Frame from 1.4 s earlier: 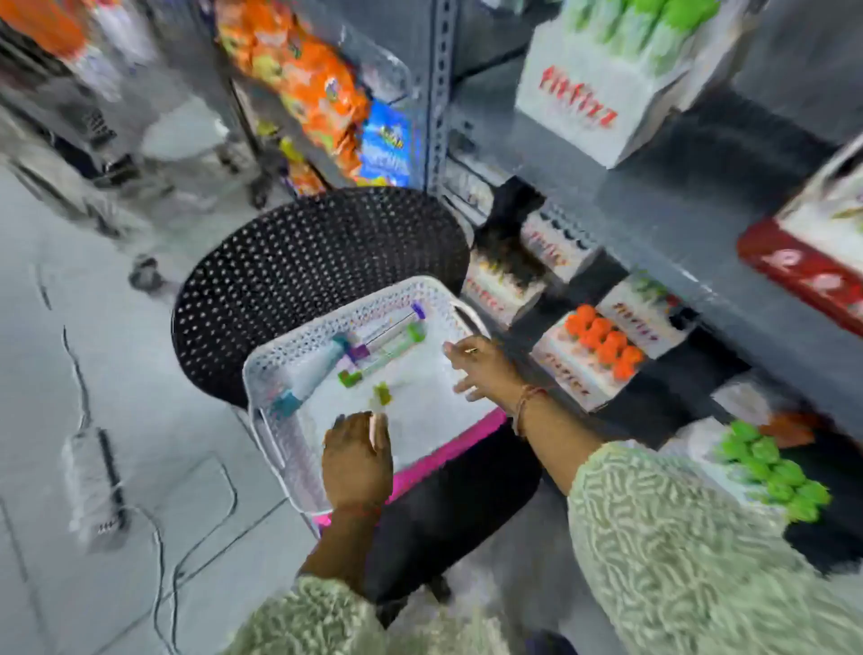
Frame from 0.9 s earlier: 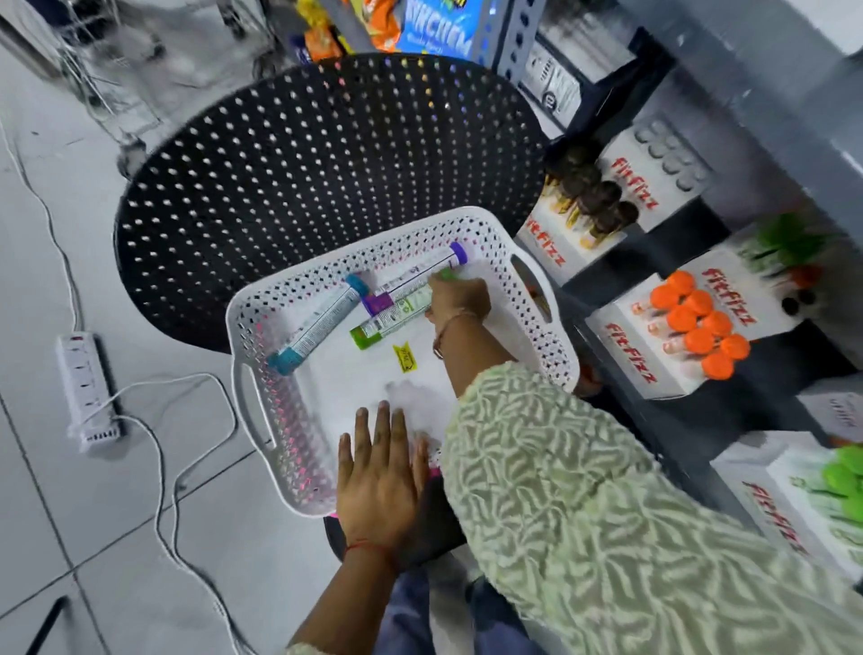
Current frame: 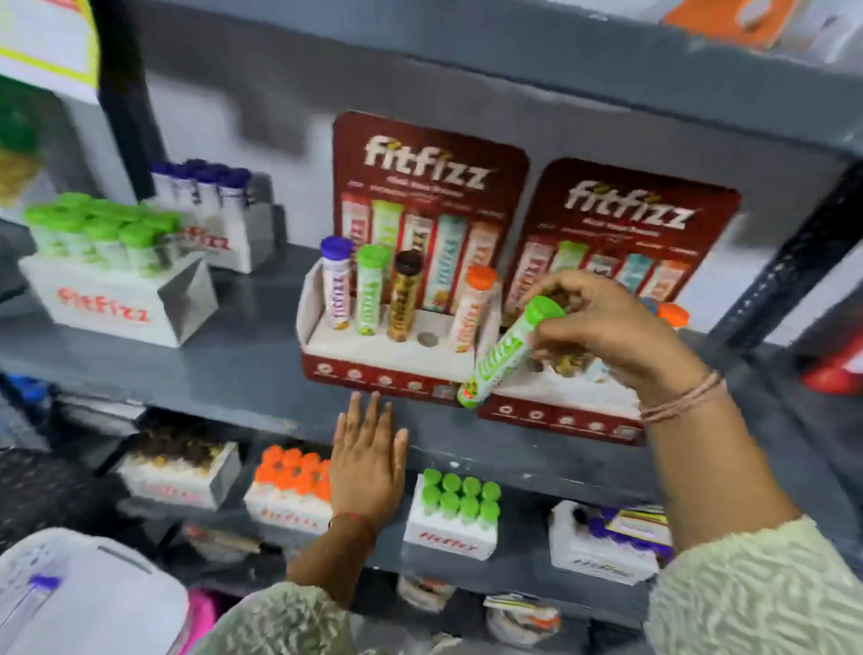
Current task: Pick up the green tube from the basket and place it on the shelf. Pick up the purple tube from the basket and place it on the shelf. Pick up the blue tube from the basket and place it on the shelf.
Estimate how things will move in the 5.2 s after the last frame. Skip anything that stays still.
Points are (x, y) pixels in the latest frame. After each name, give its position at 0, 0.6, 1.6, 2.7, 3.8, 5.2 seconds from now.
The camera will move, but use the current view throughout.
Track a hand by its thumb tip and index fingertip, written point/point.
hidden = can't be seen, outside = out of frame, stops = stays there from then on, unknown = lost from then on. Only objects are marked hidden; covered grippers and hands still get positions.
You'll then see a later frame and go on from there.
green tube: (510, 351) (558, 323) (553, 335) stops
purple tube: (22, 614) (22, 614) (22, 614) (222, 496) (542, 320) hidden
left hand: (401, 420)/(382, 415) (413, 420)/(386, 413) (173, 594)/(140, 573) (153, 604)/(137, 603) (453, 434)/(426, 420) outside
right hand: (532, 340)/(524, 312) (578, 303)/(564, 275) (268, 485)/(247, 489) (254, 482)/(236, 458) (542, 289)/(532, 274) (171, 572)/(153, 577)

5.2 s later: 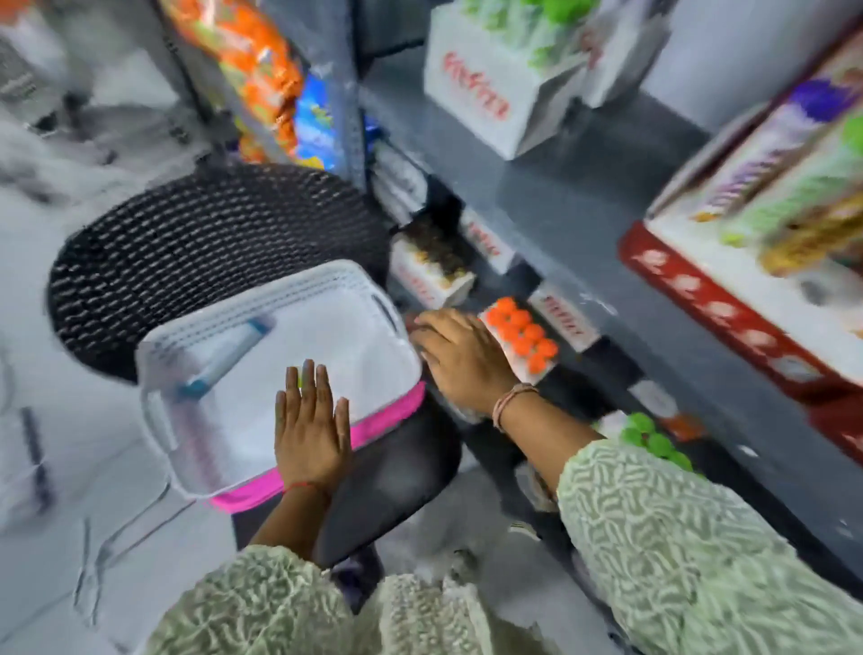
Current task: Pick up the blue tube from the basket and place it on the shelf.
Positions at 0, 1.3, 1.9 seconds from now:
blue tube: (225, 358) outside outside
left hand: (343, 391)/(319, 373) (599, 272)/(563, 264) (703, 363)/(667, 303)
right hand: (427, 353)/(414, 347) (842, 184)/(860, 109) outside

